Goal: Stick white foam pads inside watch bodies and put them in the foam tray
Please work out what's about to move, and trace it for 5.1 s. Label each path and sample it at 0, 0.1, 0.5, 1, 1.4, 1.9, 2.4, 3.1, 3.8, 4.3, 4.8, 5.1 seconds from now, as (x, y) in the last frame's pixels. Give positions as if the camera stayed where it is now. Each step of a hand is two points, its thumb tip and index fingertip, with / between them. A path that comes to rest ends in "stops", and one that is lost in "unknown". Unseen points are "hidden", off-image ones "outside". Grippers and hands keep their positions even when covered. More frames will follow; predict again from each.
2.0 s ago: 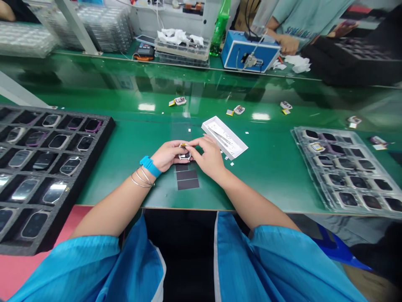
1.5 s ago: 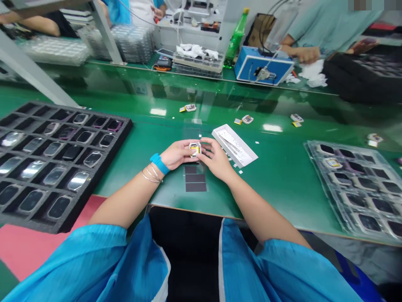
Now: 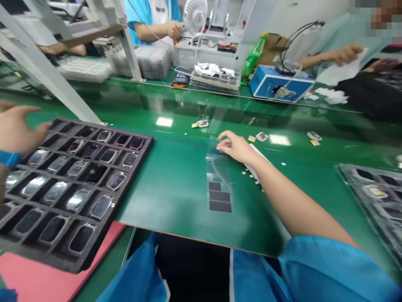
white watch body with yellow battery: (203, 123) (203, 123) (203, 123) (196, 120) (206, 138) (228, 166) (221, 170) (228, 168) (229, 168) (227, 165) (236, 182) (234, 181)
clear film sheet with black pads: (219, 183) (219, 183) (223, 179) (221, 192) (217, 189) (226, 206) stops
right hand: (218, 149)/(217, 141) (217, 152)/(218, 142) (230, 150)/(228, 130) (217, 157)/(216, 149) (220, 156)/(226, 141) (239, 173)/(236, 173) (238, 171)/(236, 171) (236, 177)/(234, 175) (235, 177)/(232, 180) (266, 159)/(264, 162) (244, 175)/(237, 174) (240, 174)/(235, 171)

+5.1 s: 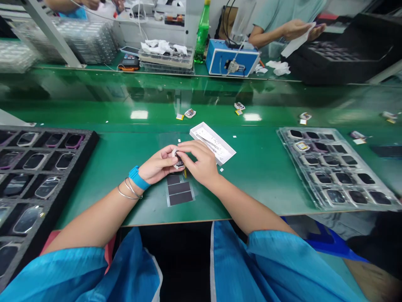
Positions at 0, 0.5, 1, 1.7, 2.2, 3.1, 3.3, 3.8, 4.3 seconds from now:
white watch body with yellow battery: (178, 160) (166, 144) (177, 156) (175, 160) (167, 166) (169, 166) (169, 160) (171, 161) (173, 161)
small black adhesive pad: hidden hidden hidden hidden hidden (180, 170) (171, 149) hidden hidden
left hand: (181, 159)/(180, 152) (166, 143)/(166, 137) (179, 154)/(180, 149) (180, 156)/(178, 154) (174, 164)/(173, 161) (175, 163)/(173, 160) (176, 156)/(171, 153) stops
right hand: (179, 152)/(175, 150) (184, 149)/(183, 140) (182, 147)/(182, 140) (179, 148)/(177, 139) (181, 177)/(177, 176) (182, 165)/(186, 167) (174, 156)/(181, 156) (173, 160)/(179, 154) (177, 149)/(179, 148)

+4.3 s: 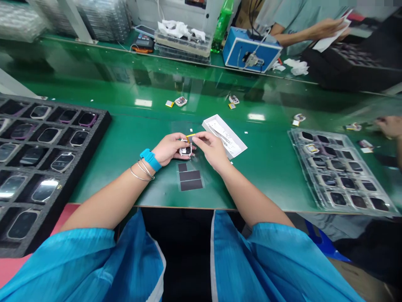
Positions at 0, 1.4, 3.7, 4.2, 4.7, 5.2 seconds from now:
white watch body with yellow battery: (185, 149) (189, 141) hidden hidden hidden hidden
white watch body with yellow battery: (181, 102) (181, 102) (158, 98) (194, 134) stops
left hand: (192, 144)/(187, 141) (194, 141)/(196, 135) (62, 105)/(69, 96) (192, 137)/(196, 123) (195, 151)/(191, 130) (199, 150)/(190, 129)
right hand: (192, 138)/(192, 137) (187, 147)/(190, 130) (166, 109)/(158, 93) (194, 141)/(192, 129) (194, 141)/(190, 143) (195, 143)/(190, 144)

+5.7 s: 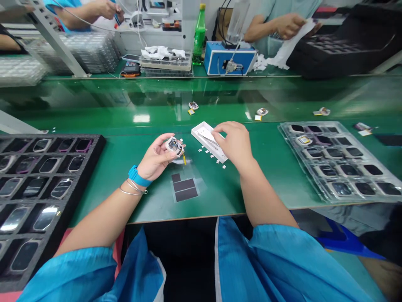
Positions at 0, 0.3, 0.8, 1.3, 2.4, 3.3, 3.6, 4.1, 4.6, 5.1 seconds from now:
white watch body with yellow battery: (175, 147) (174, 149) (177, 150) (183, 156) (181, 160) (168, 166) (167, 166) (168, 166) (169, 155) (173, 160)
left hand: (179, 153)/(174, 137) (176, 156)/(173, 139) (178, 154)/(178, 141) (183, 159)/(187, 146) (183, 155)/(183, 153) (173, 162)/(176, 159) (173, 162)/(176, 160) (173, 162)/(177, 160) (172, 150)/(172, 147) (178, 153)/(175, 153)
right hand: (213, 132)/(211, 135) (180, 156)/(176, 145) (185, 148)/(187, 137) (185, 148)/(183, 142) (183, 148)/(180, 139) (181, 173)/(180, 175) (181, 173)/(181, 173) (180, 179)/(181, 183) (176, 152)/(185, 151) (176, 159)/(181, 151)

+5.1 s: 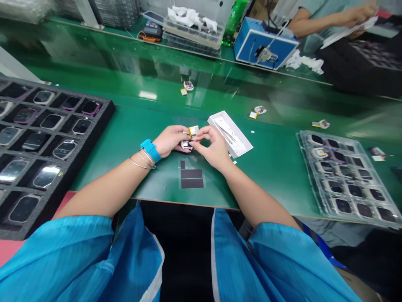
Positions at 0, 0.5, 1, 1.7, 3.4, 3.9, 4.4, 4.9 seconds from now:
white watch body with yellow battery: (187, 143) (186, 143) (190, 142) (190, 135) outside outside outside outside
white watch body with yellow battery: (188, 86) (188, 86) (188, 86) (188, 86) (159, 75) (157, 61) (172, 90) (188, 122)
left hand: (192, 138)/(190, 137) (192, 137)/(191, 135) (195, 144)/(199, 137) (193, 135)/(196, 128) (12, 96)/outside (13, 94)/outside (13, 93)/outside (10, 93)/outside
right hand: (191, 143)/(198, 136) (192, 142)/(193, 142) (197, 132)/(198, 134) (192, 140)/(188, 144) (165, 81)/(172, 84) (165, 72)/(175, 70) unknown

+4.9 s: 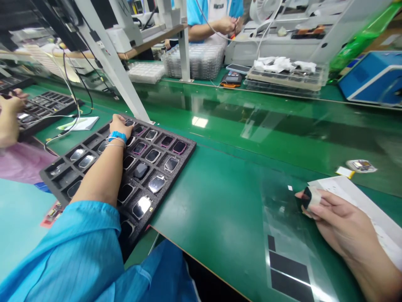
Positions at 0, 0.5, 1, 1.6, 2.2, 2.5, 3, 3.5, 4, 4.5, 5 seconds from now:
white watch body with yellow battery: (310, 200) (309, 199) (308, 200) (309, 199) (309, 199) (309, 199) (308, 199) (309, 199) (327, 208) (362, 248) (343, 248)
left hand: (133, 127)/(125, 121) (133, 128)/(124, 121) (133, 128)/(125, 121) (133, 128)/(124, 122) (132, 128)/(125, 122) (133, 128)/(125, 122) (132, 128)/(124, 122) (132, 128)/(124, 122) (121, 124)/(113, 117) (319, 236)/(304, 195) (324, 234)/(308, 199)
right hand: (300, 203)/(303, 193) (299, 205)/(304, 193) (300, 205)/(303, 192) (299, 205)/(303, 192) (299, 205)/(303, 193) (300, 205)/(304, 192) (300, 206)/(304, 193) (298, 204)/(302, 192) (301, 203)/(304, 193) (308, 222)/(311, 204) (293, 217)/(294, 200)

